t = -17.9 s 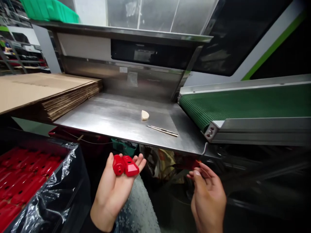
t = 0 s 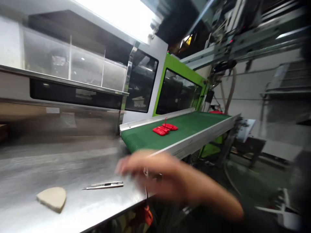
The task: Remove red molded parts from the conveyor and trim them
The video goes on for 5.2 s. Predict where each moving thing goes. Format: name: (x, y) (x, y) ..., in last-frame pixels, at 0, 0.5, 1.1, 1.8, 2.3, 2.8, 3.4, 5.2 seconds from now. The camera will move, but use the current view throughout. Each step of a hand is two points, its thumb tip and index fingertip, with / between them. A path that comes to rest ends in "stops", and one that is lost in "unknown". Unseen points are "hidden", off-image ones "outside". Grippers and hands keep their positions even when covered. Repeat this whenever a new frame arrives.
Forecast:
red molded plastic housing: (161, 131) (139, 161) outside outside outside outside outside hidden
red molded plastic housing: (170, 127) (152, 146) (101, 201) outside outside outside (95, 185) hidden
thin red plastic runner: (165, 125) (147, 150) outside outside outside outside outside outside

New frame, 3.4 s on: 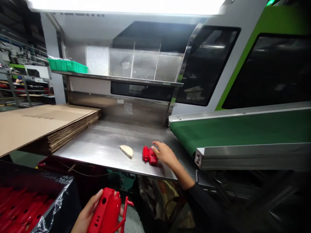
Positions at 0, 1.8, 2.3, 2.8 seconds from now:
red molded plastic housing: (105, 212) hidden hidden (117, 216)

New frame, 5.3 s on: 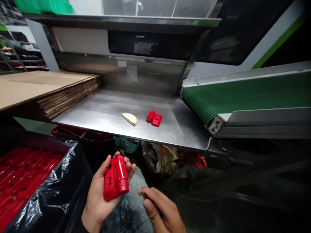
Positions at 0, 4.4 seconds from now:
red molded plastic housing: (116, 177) (111, 117)
left hand: (112, 159)/(118, 155) (155, 111)/(149, 112)

